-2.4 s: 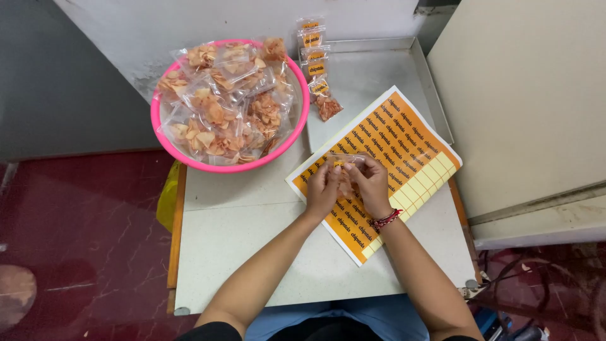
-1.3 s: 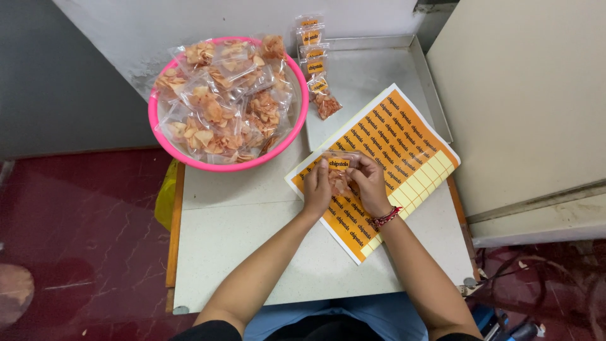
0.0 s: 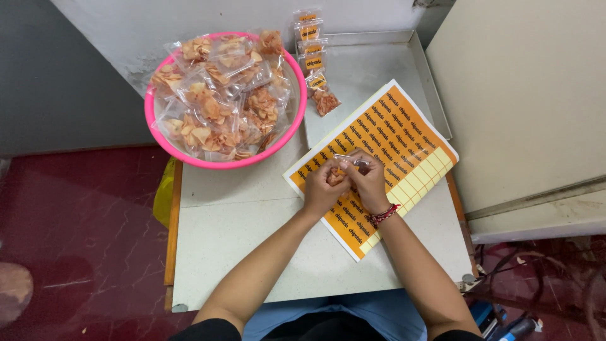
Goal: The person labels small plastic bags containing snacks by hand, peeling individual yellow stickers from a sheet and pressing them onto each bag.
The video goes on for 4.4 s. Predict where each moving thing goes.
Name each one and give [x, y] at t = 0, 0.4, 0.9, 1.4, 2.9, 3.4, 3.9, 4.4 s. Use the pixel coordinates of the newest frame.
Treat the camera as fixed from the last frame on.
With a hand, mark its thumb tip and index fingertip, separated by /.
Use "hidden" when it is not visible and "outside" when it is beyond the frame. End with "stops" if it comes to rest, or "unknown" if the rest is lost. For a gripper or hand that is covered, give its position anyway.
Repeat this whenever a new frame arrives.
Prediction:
left hand: [351, 177]/[346, 171] [353, 176]/[347, 170] [351, 173]/[346, 170] [340, 164]/[340, 174] [327, 160]/[334, 180] [329, 160]/[336, 176] [326, 160]/[331, 178] [326, 159]/[332, 180]
right hand: [339, 162]/[342, 167] [337, 166]/[344, 168] [340, 163]/[345, 165] [342, 158]/[338, 154] stops

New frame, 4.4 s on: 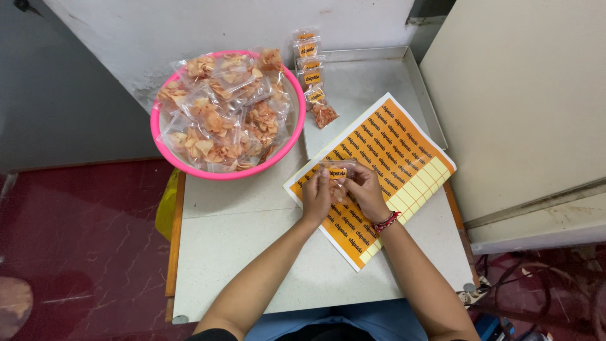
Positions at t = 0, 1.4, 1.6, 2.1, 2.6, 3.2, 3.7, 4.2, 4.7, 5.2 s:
left hand: [325, 169]/[330, 190] [347, 174]/[345, 184] [350, 178]/[343, 179] [345, 182]/[344, 178] [346, 185]/[341, 181] [340, 176]/[340, 184] [332, 173]/[337, 191] [326, 171]/[334, 193] [318, 170]/[341, 181] [315, 168]/[339, 175]
right hand: [337, 178]/[334, 165] [347, 170]/[338, 165] [347, 169]/[339, 168] [339, 172]/[338, 170] [341, 175]/[345, 181] [349, 171]/[342, 171] [347, 174]/[339, 171] [349, 179]/[340, 169] [351, 170]/[336, 158] [346, 168]/[344, 168]

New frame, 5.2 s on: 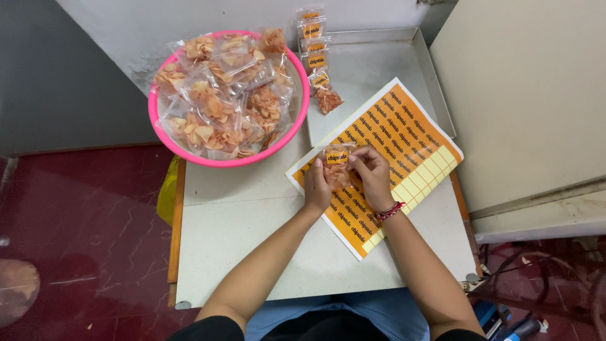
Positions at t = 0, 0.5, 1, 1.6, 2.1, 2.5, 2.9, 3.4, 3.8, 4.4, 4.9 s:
small clear snack bag with yellow label: [338, 166] [337, 164] [337, 164] [337, 164] [336, 163] [335, 164] [328, 161] [325, 160] [327, 159] [344, 165] [342, 165]
left hand: [319, 155]/[343, 163] [315, 156]/[338, 165] [319, 156]/[338, 158] [316, 155]/[337, 165] [315, 156]/[335, 166] [317, 155]/[332, 161] [332, 159]/[327, 156] [329, 156]/[324, 151] [326, 155]/[324, 152] [344, 159]/[336, 164] [330, 158]/[338, 167]
right hand: [350, 155]/[349, 156] [353, 152]/[350, 163] [356, 152]/[354, 164] [365, 146]/[360, 158] [357, 149]/[355, 153] [359, 148]/[350, 156] [346, 157]/[342, 161] [342, 161]/[340, 163] [359, 149]/[351, 167] [345, 158]/[345, 158] [345, 156]/[346, 160]

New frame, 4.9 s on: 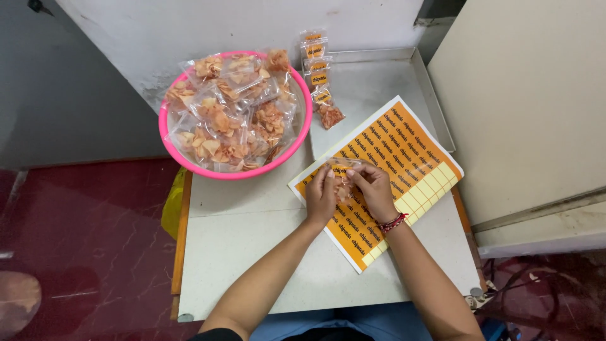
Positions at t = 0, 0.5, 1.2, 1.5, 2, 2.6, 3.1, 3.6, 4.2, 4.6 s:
small clear snack bag with yellow label: [344, 178] [343, 177] [329, 102] [332, 108] [329, 114] [323, 104] [321, 104] [323, 104] [320, 107] [322, 130]
left hand: [332, 171]/[339, 181] [318, 170]/[340, 168] [327, 170]/[346, 173] [336, 173]/[348, 176] [341, 175]/[348, 179] stops
right hand: [346, 170]/[348, 173] [351, 166]/[352, 170] [335, 92]/[334, 91] [336, 101]/[338, 97] [325, 119]/[335, 104] [319, 109]/[334, 97] [321, 117]/[333, 96] [315, 119]/[331, 100] [313, 128]/[337, 87] [385, 112]/[390, 86]

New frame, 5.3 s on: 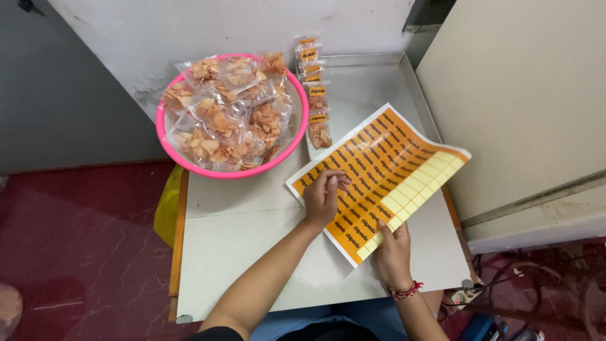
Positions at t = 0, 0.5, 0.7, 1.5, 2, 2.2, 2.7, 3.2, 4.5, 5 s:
sheet of yellow-orange stickers: [373, 181] [349, 137] [352, 144] [353, 153] [350, 157] stops
left hand: [334, 177]/[343, 175] [364, 197]/[357, 167] [362, 196]/[362, 168] [363, 196]/[363, 174] [368, 197]/[364, 175] [367, 197]/[366, 176] [368, 198]/[366, 177] [367, 197]/[363, 178] [365, 193]/[362, 184] [367, 192]/[364, 185]
right hand: [381, 221]/[384, 207] [371, 162]/[371, 148] [386, 165]/[377, 153] [377, 175]/[367, 170] [365, 184]/[356, 184] [363, 186]/[357, 188] [363, 186]/[360, 191] [363, 181]/[358, 180] [360, 187]/[357, 185] [367, 186]/[366, 196]

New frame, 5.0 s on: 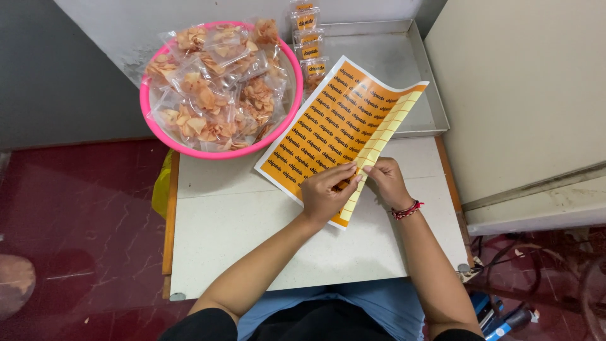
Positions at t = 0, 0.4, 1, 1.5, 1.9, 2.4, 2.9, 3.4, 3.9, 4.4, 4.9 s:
right hand: [364, 168]/[362, 179] [360, 167]/[359, 179] [355, 170]/[355, 177] stops

